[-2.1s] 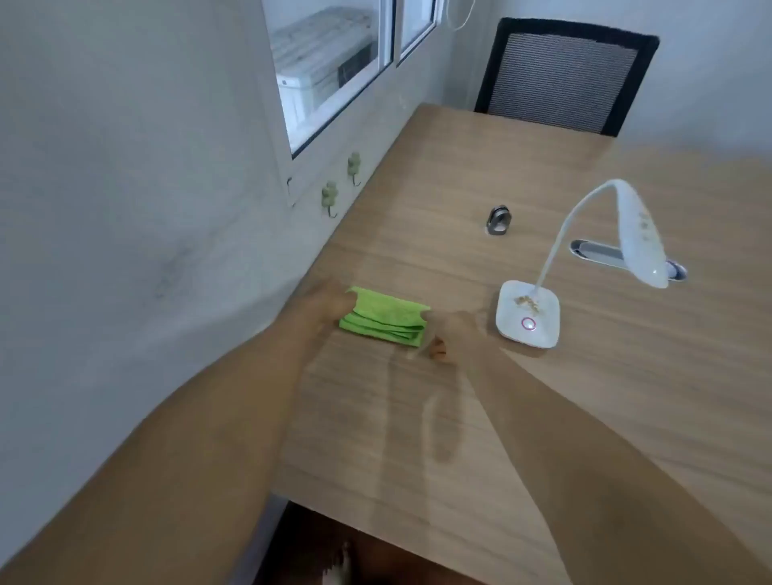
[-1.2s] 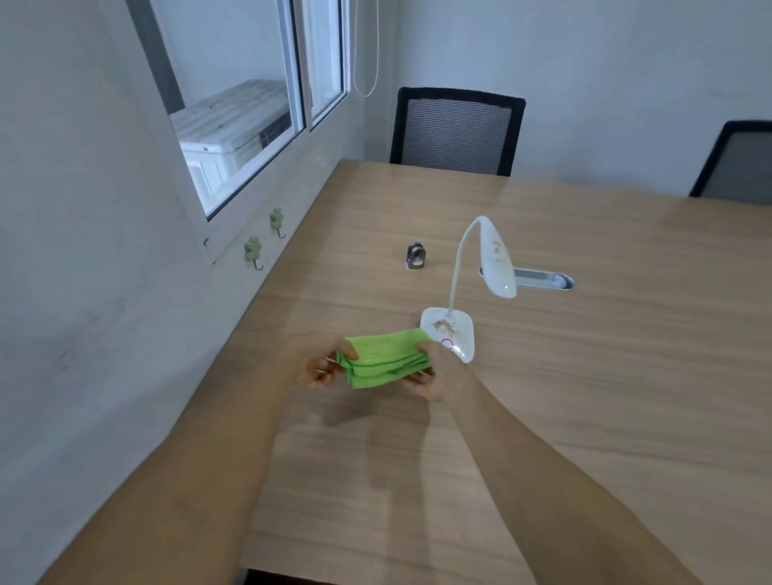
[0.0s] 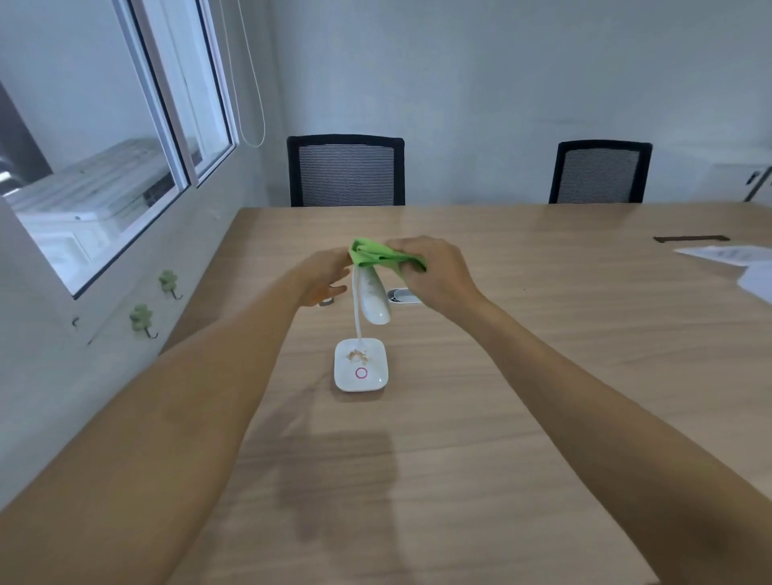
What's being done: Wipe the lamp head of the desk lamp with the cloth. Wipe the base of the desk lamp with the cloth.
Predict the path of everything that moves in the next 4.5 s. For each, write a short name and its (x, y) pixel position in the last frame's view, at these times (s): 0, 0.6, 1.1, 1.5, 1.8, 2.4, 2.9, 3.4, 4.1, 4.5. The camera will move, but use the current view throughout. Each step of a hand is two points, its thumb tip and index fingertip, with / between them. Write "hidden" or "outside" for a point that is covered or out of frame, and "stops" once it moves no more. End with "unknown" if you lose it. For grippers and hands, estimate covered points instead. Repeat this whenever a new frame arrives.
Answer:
green folded cloth: (381, 253) (389, 328) (378, 310) (383, 269) (366, 325) (396, 323) (394, 350) (362, 360) (364, 374) (369, 358)
left hand: (370, 255)/(371, 260) (371, 251)/(368, 255) (371, 254)/(369, 258) (375, 259)/(375, 261) (371, 254)/(371, 258) (370, 254)/(370, 257) (332, 320)/(333, 315) (333, 386)/(334, 369) (332, 386)/(335, 366) (341, 384)/(338, 367)
right hand: (411, 263)/(387, 242) (439, 320)/(403, 315) (424, 321)/(387, 311) (428, 276)/(391, 267) (413, 327)/(378, 327) (439, 336)/(409, 319) (425, 371)/(407, 352) (385, 372)/(366, 362) (386, 382)/(369, 382) (392, 366)/(372, 358)

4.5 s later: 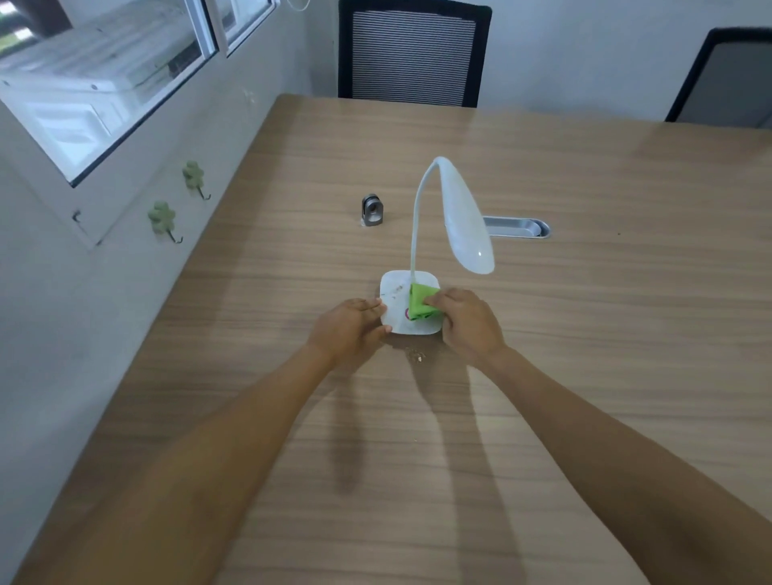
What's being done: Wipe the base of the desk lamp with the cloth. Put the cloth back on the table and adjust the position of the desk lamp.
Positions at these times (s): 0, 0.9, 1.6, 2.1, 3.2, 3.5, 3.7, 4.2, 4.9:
green folded cloth: (423, 302) (428, 342) (439, 307) (467, 350) (352, 344) (346, 298) (357, 271) (389, 307) (379, 323)
left hand: (386, 326)/(383, 304) (392, 326)/(383, 307) (389, 324)/(383, 306) (385, 332)/(382, 309) (343, 361)/(346, 305) (322, 309)/(324, 303) (339, 286)/(345, 279) (359, 324)/(376, 311) (342, 331)/(363, 313)
right hand: (452, 315)/(426, 301) (457, 357)/(433, 352) (468, 321)/(443, 301) (477, 336)/(463, 320) (384, 344)/(362, 332) (425, 321)/(417, 302) (447, 342)/(433, 309) (449, 336)/(430, 310) (450, 328)/(427, 311)

